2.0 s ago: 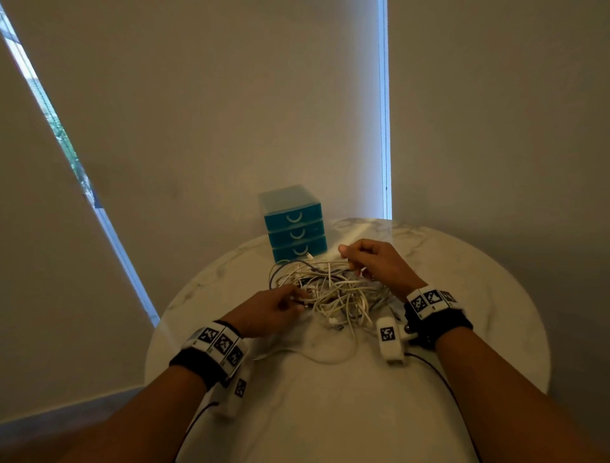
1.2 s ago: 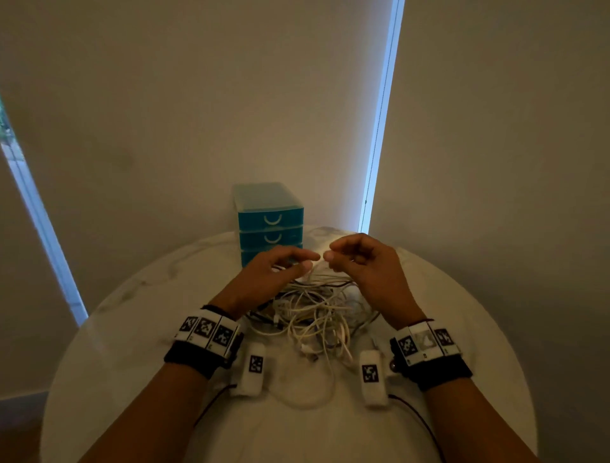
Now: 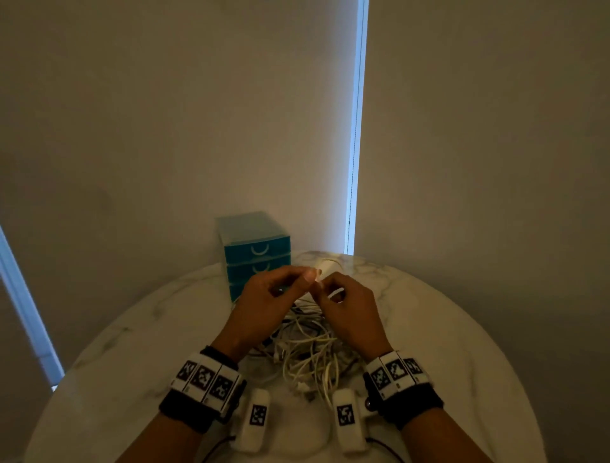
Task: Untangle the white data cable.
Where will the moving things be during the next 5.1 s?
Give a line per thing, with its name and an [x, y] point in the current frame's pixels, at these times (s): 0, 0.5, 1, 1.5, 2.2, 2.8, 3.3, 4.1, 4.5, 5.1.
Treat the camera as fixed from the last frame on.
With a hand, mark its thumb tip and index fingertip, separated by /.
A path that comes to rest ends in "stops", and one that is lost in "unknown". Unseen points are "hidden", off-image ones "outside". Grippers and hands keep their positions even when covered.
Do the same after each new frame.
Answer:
tangled bundle of cables: [310, 348] [306, 348] [300, 358] [303, 344] [299, 344] [310, 340] [291, 324] [289, 314] [292, 318] [288, 314]
white data cable: [326, 267] [357, 285] [312, 258] [358, 243] [246, 235] [317, 227] [274, 260] [330, 226] [329, 253] [345, 252]
left hand: [309, 277]/[316, 271] [292, 295]/[292, 293] [292, 277]/[292, 273] [279, 304]/[283, 294] [213, 254]/[222, 258] [317, 295]/[319, 292] [277, 262]/[279, 266] [285, 276]/[277, 260] [280, 271]/[282, 261] [289, 270]/[286, 265]
right hand: [313, 281]/[319, 293] [327, 265]/[324, 263] [290, 304]/[290, 300] [344, 257]/[337, 257] [318, 298]/[310, 287] [332, 260]/[339, 254] [308, 289]/[307, 293] [327, 268]/[331, 264] [338, 259]/[338, 262] [358, 251]/[363, 251]

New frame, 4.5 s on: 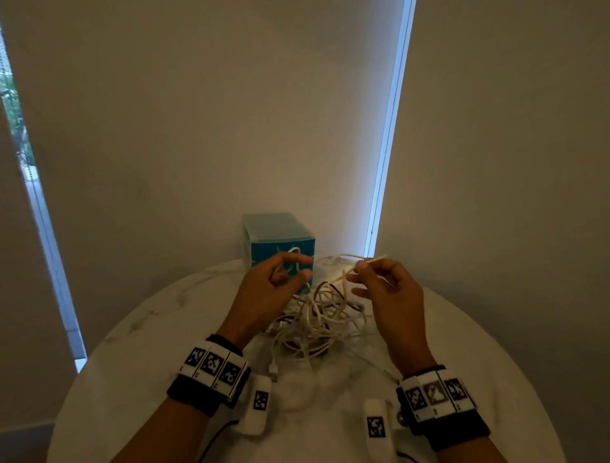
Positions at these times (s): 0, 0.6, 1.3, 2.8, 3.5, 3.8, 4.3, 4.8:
tangled bundle of cables: [315, 320] [312, 316] [319, 321] [303, 328] [305, 329] [312, 333] [313, 324] [317, 323]
white data cable: [357, 259] [373, 259] [375, 246] hidden [374, 272] [377, 267] [381, 267] [415, 263]
left hand: [307, 272]/[310, 262] [316, 272]/[313, 267] [305, 294]/[322, 272] [302, 259]/[298, 254] [306, 288]/[294, 282] [336, 305]/[318, 282] [314, 272]/[307, 274] [304, 271]/[298, 277]
right hand: [366, 266]/[365, 269] [387, 260]/[392, 260] [387, 255]/[382, 251] [319, 273]/[321, 275] [330, 276]/[330, 279] [335, 270]/[334, 274] [344, 268]/[343, 274] [382, 259]/[376, 255]

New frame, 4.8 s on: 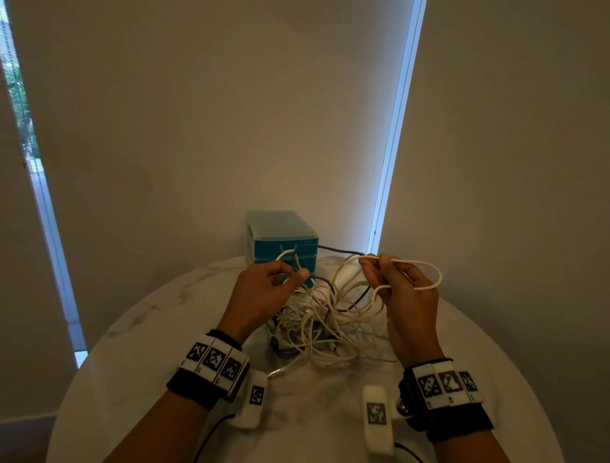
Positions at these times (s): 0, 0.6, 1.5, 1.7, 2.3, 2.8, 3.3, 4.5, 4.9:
tangled bundle of cables: [319, 323] [317, 321] [315, 339] [315, 332] [320, 330] [313, 335] [315, 332] [308, 334] [308, 334]
white data cable: [419, 265] [413, 279] [374, 279] [374, 275] [380, 275] [395, 271] [347, 247] [333, 195] [300, 195]
left hand: [308, 271]/[302, 276] [292, 280]/[288, 245] [309, 271]/[306, 296] [303, 263]/[309, 281] [329, 290]/[317, 275] [298, 270]/[294, 274] [291, 236]/[293, 247] [312, 260]/[322, 257] [255, 225]/[281, 238]
right hand: [387, 260]/[380, 256] [386, 265]/[373, 257] [318, 299]/[326, 292] [323, 289]/[334, 292] [333, 283]/[335, 283] [381, 262]/[383, 257] [378, 258]/[367, 266] [392, 185]/[373, 179] [324, 243]/[324, 242]

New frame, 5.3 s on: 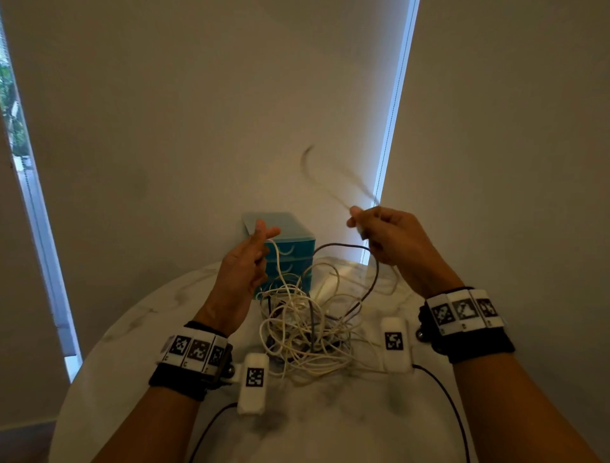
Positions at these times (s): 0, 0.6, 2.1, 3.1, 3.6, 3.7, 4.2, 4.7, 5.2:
tangled bundle of cables: [307, 334] [307, 334] [300, 336] [291, 336] [291, 336] [291, 336] [313, 345] [340, 321] [326, 329]
white data cable: [329, 191] [341, 237] [314, 222] [224, 196] [218, 273] [227, 274] [215, 285] [203, 296] [203, 296]
white data cable: hidden hidden hidden hidden [263, 266] [269, 261] [273, 258] [305, 285] [313, 292]
left hand: [256, 223]/[277, 228] [197, 187]/[210, 172] [302, 279]/[297, 258] [155, 208]/[148, 194] [236, 213]/[243, 225] [258, 206]/[261, 231] [276, 215]/[280, 226] [333, 288]/[322, 291] [304, 289]/[309, 295]
right hand: [360, 207]/[352, 225] [432, 200]/[419, 206] [308, 183]/[335, 133] [327, 253]/[324, 174] [265, 245]/[272, 243] [269, 251]/[280, 245] [299, 310]/[303, 289] [383, 295]/[374, 304] [360, 282]/[382, 268]

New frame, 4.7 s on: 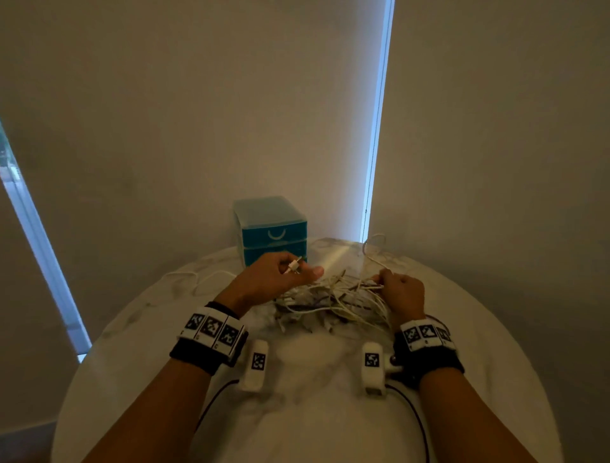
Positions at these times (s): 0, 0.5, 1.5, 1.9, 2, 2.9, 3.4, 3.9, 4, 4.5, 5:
tangled bundle of cables: [332, 301] [315, 310] [308, 318] [308, 318] [308, 318] [309, 319] [314, 319] [310, 321] [313, 325] [299, 320] [305, 306]
white data cable: [294, 267] [302, 274] [284, 240] [301, 228] [296, 235] [360, 209] [345, 263] [342, 267] [342, 268] [325, 259] [331, 179]
left hand: [321, 268]/[312, 272] [293, 272]/[298, 277] [257, 240]/[272, 248] [304, 264]/[304, 250] [306, 262]/[310, 259] [291, 239]/[296, 243] [286, 252]/[296, 254] [297, 256]/[303, 256] [309, 268]/[320, 263] [323, 302]/[333, 309] [283, 244]/[279, 226]
right hand: [377, 272]/[370, 281] [352, 260]/[375, 244] [332, 250]/[329, 249] [332, 242]/[321, 240] [326, 246]/[317, 247] [326, 272]/[342, 267] [342, 284]/[352, 295] [333, 269]/[352, 277] [329, 280]/[347, 294] [324, 275]/[337, 275] [319, 194]/[347, 201]

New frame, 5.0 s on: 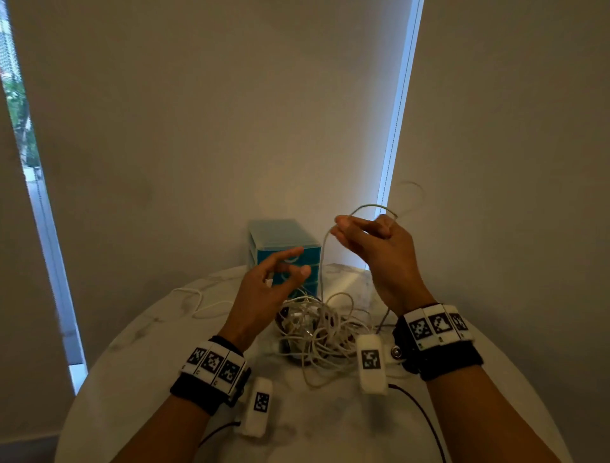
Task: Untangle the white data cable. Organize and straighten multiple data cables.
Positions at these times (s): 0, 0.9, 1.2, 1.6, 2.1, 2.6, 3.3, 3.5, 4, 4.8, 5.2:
tangled bundle of cables: [322, 334] [323, 336] [344, 330] [334, 336] [326, 335] [329, 341] stops
white data cable: [357, 210] [335, 302] [408, 297] [403, 307] [419, 296] [414, 292] [374, 308] [368, 298] [404, 329] [363, 271] [345, 221]
left hand: [304, 270]/[300, 252] [321, 276]/[316, 249] [323, 304]/[326, 304] [333, 296]/[333, 282] [306, 310]/[293, 293] [338, 302]/[338, 293] [315, 269]/[325, 262] [339, 297]/[347, 284] [344, 284]/[345, 291] [349, 295]/[344, 311] [212, 180]/[226, 190]
right hand: [344, 223]/[372, 232] [329, 290]/[346, 301] [381, 266]/[386, 274] [369, 268]/[370, 270] [393, 257]/[391, 257] [381, 254]/[373, 249] [351, 262]/[349, 304] [349, 272]/[337, 292] [378, 276]/[372, 270] [371, 289]/[394, 267] [503, 251]/[476, 241]

